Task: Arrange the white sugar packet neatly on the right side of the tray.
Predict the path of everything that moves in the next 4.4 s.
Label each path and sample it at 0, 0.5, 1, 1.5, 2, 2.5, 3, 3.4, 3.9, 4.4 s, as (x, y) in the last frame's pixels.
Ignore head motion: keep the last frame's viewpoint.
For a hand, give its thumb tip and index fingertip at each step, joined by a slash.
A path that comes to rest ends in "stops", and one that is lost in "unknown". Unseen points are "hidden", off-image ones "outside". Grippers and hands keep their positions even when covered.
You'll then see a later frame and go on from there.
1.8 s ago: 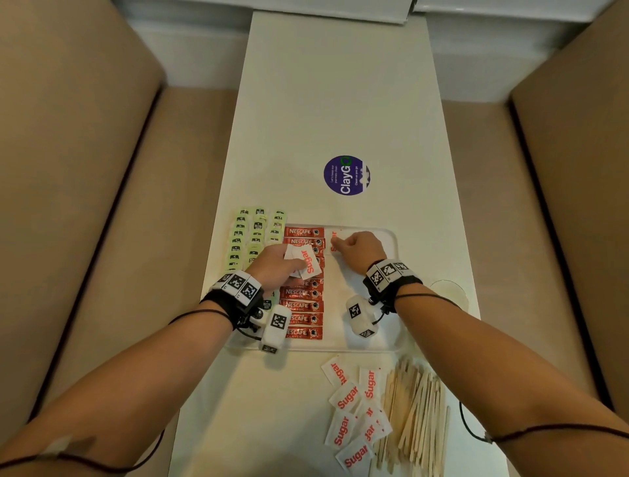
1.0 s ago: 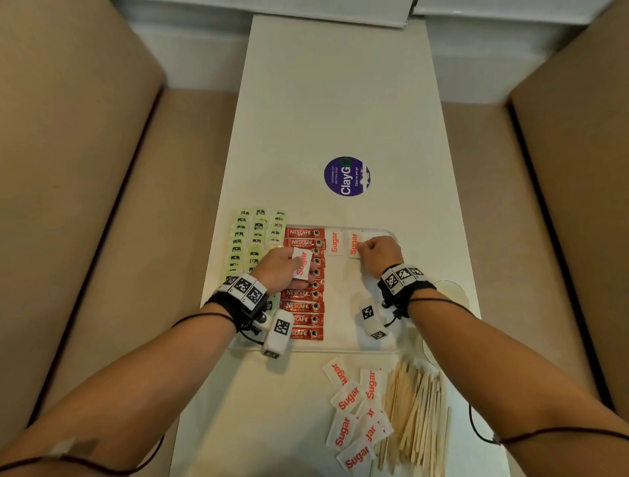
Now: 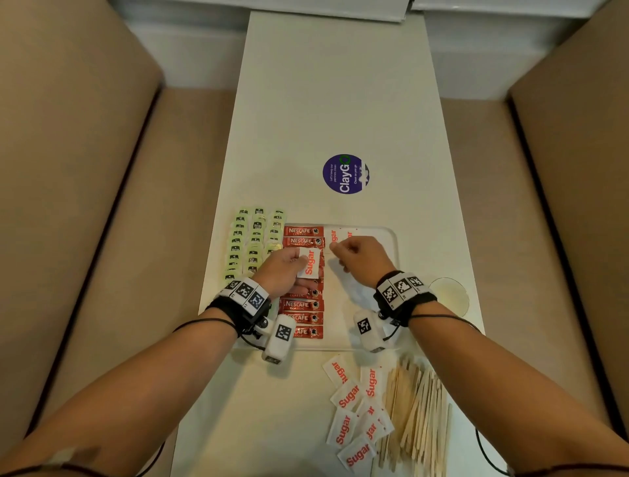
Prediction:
white sugar packet: (310, 263) (319, 265) (335, 259) stops
white sugar packet: (371, 382) (371, 382) (371, 382) (371, 382) (371, 382) (374, 384) (374, 393) (370, 394) (369, 396) (359, 364)
white sugar packet: (370, 410) (370, 410) (370, 410) (370, 410) (370, 410) (370, 410) (369, 411) (368, 412) (367, 413) (354, 388)
white sugar packet: (348, 396) (348, 396) (348, 396) (348, 396) (348, 396) (348, 396) (350, 403) (349, 403) (337, 396) (333, 370)
white sugar packet: (338, 371) (338, 371) (338, 371) (338, 371) (338, 371) (341, 373) (344, 378) (344, 387) (331, 369) (326, 342)
left hand: (307, 258)/(315, 259) (314, 261)/(321, 262) (317, 309)/(316, 315) (309, 322)/(311, 324) (317, 344)/(320, 344) (347, 390)/(341, 351) (348, 403)/(346, 362) (343, 398)/(338, 396) (335, 391)/(333, 393) (332, 363)/(331, 357)
right hand: (333, 242)/(337, 258) (327, 261)/(329, 275) (341, 255)/(348, 273) (339, 255)/(346, 269) (344, 295)/(346, 297) (372, 395)/(371, 367) (368, 417)/(374, 380) (368, 413)/(370, 384) (368, 407)/(367, 395) (358, 379)/(354, 373)

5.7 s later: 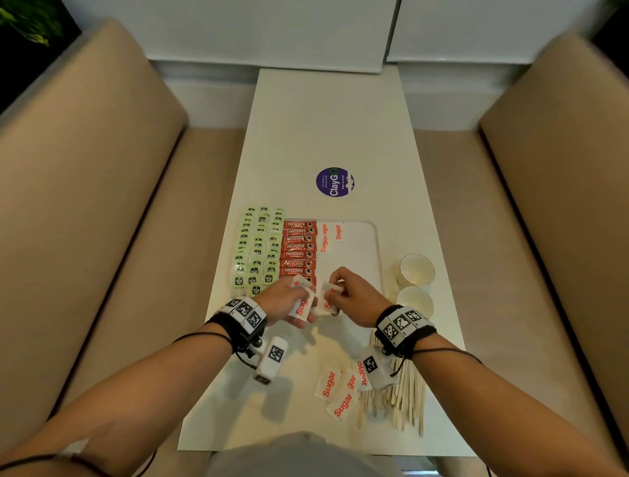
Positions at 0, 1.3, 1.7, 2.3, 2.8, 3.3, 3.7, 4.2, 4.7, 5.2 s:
white sugar packet: (331, 293) (339, 248) (344, 245) stops
white sugar packet: (327, 305) hidden hidden hidden hidden (329, 248) (324, 255) (319, 272) (328, 260) (325, 255)
white sugar packet: (303, 306) (305, 246) (320, 237) (322, 240) (322, 239) (314, 250) (306, 259) (303, 262) (295, 262) (299, 257)
white sugar packet: (302, 286) hidden hidden hidden hidden (312, 253) hidden hidden hidden (291, 250)
left hand: (306, 295)/(315, 291) (314, 255)/(311, 249) (322, 243)/(321, 229) (327, 246)/(324, 228) (329, 244)/(322, 228) (320, 255)/(320, 256) (320, 263)/(320, 264) (313, 263)/(314, 266) (302, 257)/(308, 256) (295, 249)/(303, 254)
right hand: (328, 292)/(332, 288) (345, 251)/(342, 259) (350, 245)/(349, 256) (348, 244)/(349, 252) (345, 242)/(349, 251) (323, 250)/(317, 241) (328, 256)/(329, 265) (324, 274)/(328, 286) (334, 260)/(335, 274) (332, 256)/(334, 264)

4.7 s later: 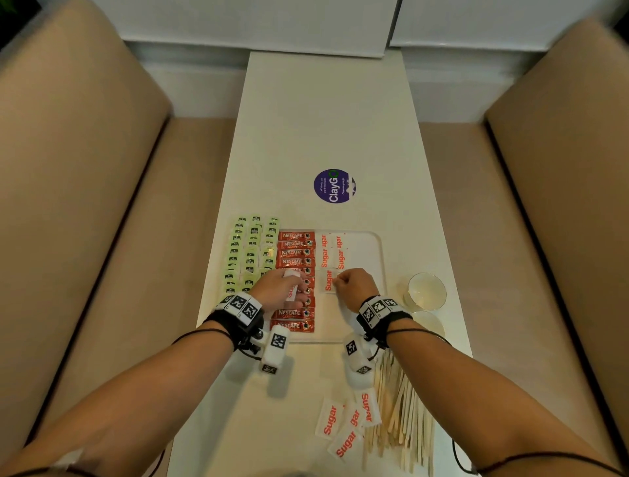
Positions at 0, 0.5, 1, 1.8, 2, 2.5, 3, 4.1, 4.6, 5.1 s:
white sugar packet: (292, 283) (296, 277) (305, 280) (337, 271) (343, 273) stops
white sugar packet: hidden (287, 271) (288, 275) (295, 281) (295, 280) (296, 282) (302, 284) (325, 292) stops
left hand: (301, 278)/(307, 277) (292, 268)/(301, 274) (303, 271)/(303, 276) (311, 275)/(312, 282) (307, 279)/(309, 280) (298, 284)/(307, 274) (303, 284)/(305, 278) (302, 317)/(307, 316) (304, 331)/(307, 332) (317, 368)/(319, 363)
right hand: (335, 279)/(336, 294) (332, 273)/(335, 283) (326, 266)/(326, 276) (342, 270)/(341, 280) (348, 273)/(348, 283) (348, 276)/(353, 288) (348, 274)/(355, 289) (331, 292)/(336, 308) (333, 292)/(339, 304) (340, 349)/(343, 345)

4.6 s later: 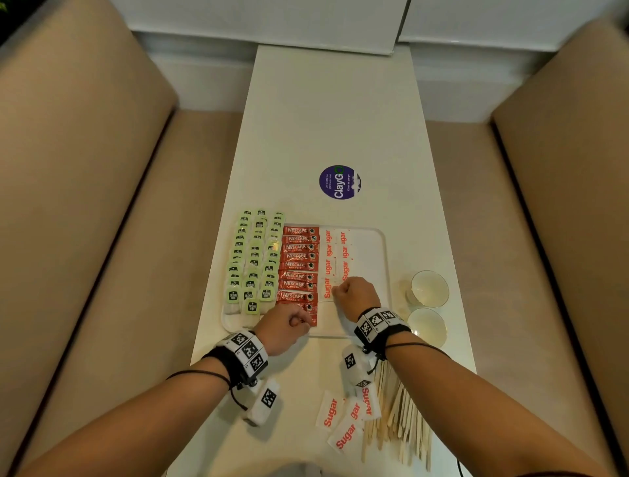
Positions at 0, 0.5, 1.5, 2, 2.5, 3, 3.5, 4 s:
white sugar packet: (369, 401) (369, 401) hidden hidden hidden (343, 369) (331, 330) (332, 309)
white sugar packet: (355, 410) (355, 410) (354, 406) (353, 402) (353, 395) (346, 379) (320, 326) (313, 300)
white sugar packet: (330, 412) (330, 412) (331, 406) (326, 389) (331, 382) (329, 365) (313, 323) (308, 299)
left hand: (306, 325)/(310, 326) (319, 361)/(321, 356) (333, 418)/(338, 387) (326, 400)/(331, 392) (326, 385)/(339, 395) (344, 385)/(344, 373) (327, 332)/(328, 335) (324, 301)/(328, 295)
right hand: (336, 288)/(342, 299) (342, 343)/(345, 339) (355, 411)/(362, 380) (353, 405)/(360, 380) (356, 394)/(365, 394) (338, 368)/(344, 365) (336, 322)/(337, 322) (336, 305)/(338, 312)

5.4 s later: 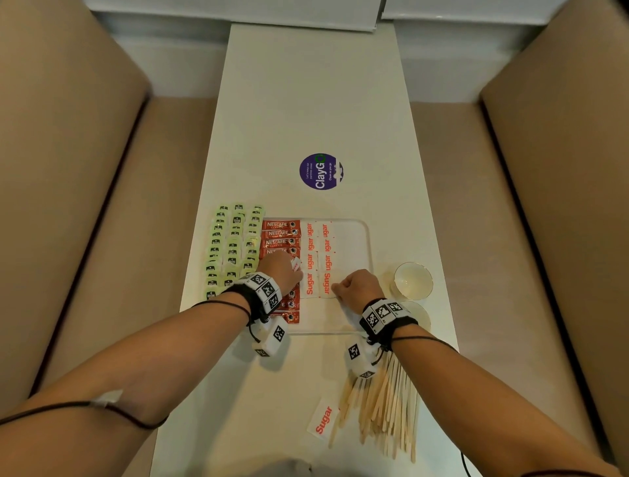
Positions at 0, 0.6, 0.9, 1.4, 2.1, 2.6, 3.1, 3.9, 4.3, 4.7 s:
white sugar packet: (297, 265) (296, 265) (308, 284) (310, 301) (315, 306) (310, 304) stops
white sugar packet: (294, 263) (294, 263) (293, 274) (291, 294) (283, 305) (291, 310) (299, 308) (328, 303) stops
left hand: (299, 271)/(290, 278) (297, 276)/(288, 281) (311, 301)/(303, 302) (305, 296)/(300, 306) (282, 313)/(297, 316) (287, 316)/(291, 315) (293, 302)/(290, 312) (305, 314)/(300, 300) (309, 311)/(308, 281) (309, 309)/(308, 282)
right hand: (335, 286)/(341, 300) (331, 280)/(341, 290) (314, 281)/(315, 278) (320, 287)/(320, 290) (319, 303)/(326, 313) (315, 299)/(322, 309) (308, 303)/(314, 319) (333, 303)/(335, 317) (335, 303)/(341, 318) (334, 296)/(342, 303)

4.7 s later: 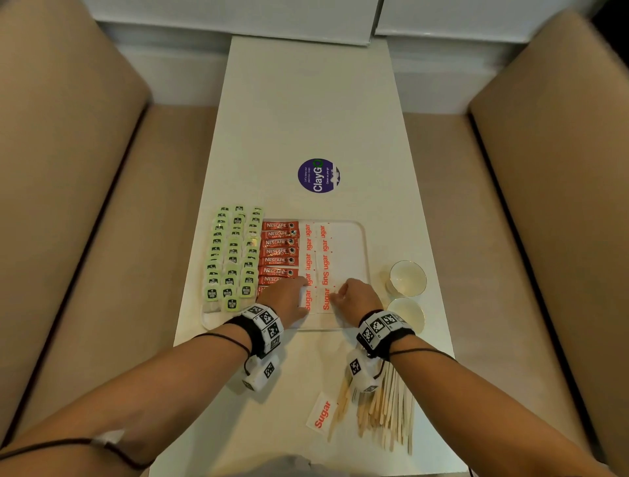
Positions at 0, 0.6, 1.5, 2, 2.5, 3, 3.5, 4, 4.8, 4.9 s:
white sugar packet: (326, 300) (326, 300) (306, 286) (300, 285) (293, 269) (304, 276) (299, 278) (300, 287) (305, 284) (305, 285)
left hand: (308, 306)/(307, 280) (307, 306)/(306, 279) (307, 282)/(296, 291) (296, 279)/(291, 289) (297, 274)/(298, 277) (317, 280)/(313, 285) (310, 280)/(310, 284) (299, 294)/(305, 293) (309, 291)/(314, 298) (313, 293)/(318, 297)
right hand: (332, 294)/(340, 300) (324, 300)/(332, 301) (324, 280)/(331, 280) (322, 283)/(336, 280) (326, 283)/(336, 291) (329, 286)/(319, 274) (335, 274)/(340, 287) (332, 284)/(337, 296) (317, 278)/(319, 280) (313, 281)/(313, 286)

